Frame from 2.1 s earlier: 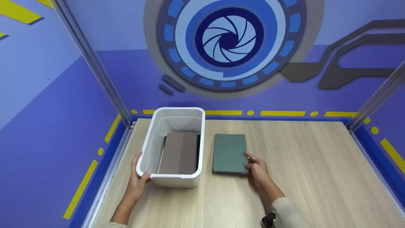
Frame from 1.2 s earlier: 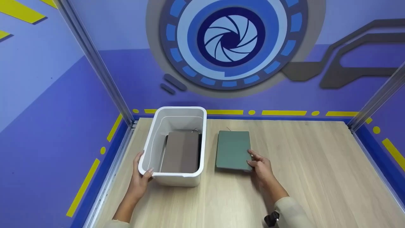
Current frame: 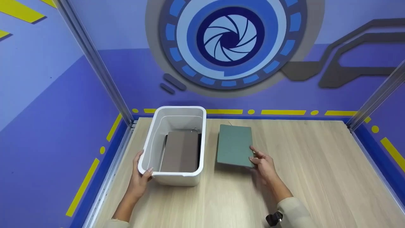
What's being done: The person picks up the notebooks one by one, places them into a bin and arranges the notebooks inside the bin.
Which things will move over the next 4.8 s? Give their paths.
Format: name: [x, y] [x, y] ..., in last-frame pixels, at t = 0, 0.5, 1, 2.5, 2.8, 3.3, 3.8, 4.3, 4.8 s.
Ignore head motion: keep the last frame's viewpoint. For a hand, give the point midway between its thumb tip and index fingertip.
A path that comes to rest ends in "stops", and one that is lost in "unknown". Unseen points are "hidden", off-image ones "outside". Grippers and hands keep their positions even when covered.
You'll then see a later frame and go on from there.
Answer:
green notebook: [235, 145] [237, 144] [238, 143] [234, 136] [233, 135] [232, 132] [231, 132] [229, 132] [224, 132]
right hand: [253, 154] [254, 151] [255, 151] [253, 144] [254, 144] [253, 142] [252, 142] [250, 142] [245, 141]

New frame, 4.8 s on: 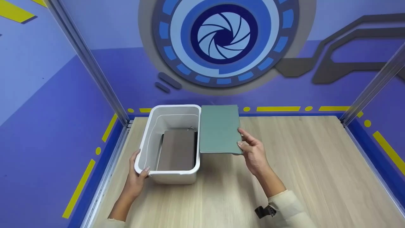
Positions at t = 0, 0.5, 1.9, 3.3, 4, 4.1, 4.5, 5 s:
green notebook: [220, 129] [216, 127] [206, 127] [198, 129] [191, 129] [191, 130] [187, 131] [183, 132]
right hand: [240, 138] [236, 137] [227, 135] [219, 134] [212, 134] [211, 135] [208, 134] [204, 136]

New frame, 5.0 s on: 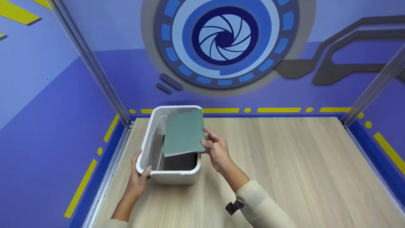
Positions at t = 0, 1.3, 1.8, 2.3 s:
green notebook: [184, 132] [180, 151] stops
right hand: [205, 136] [189, 146] [199, 142] [222, 144]

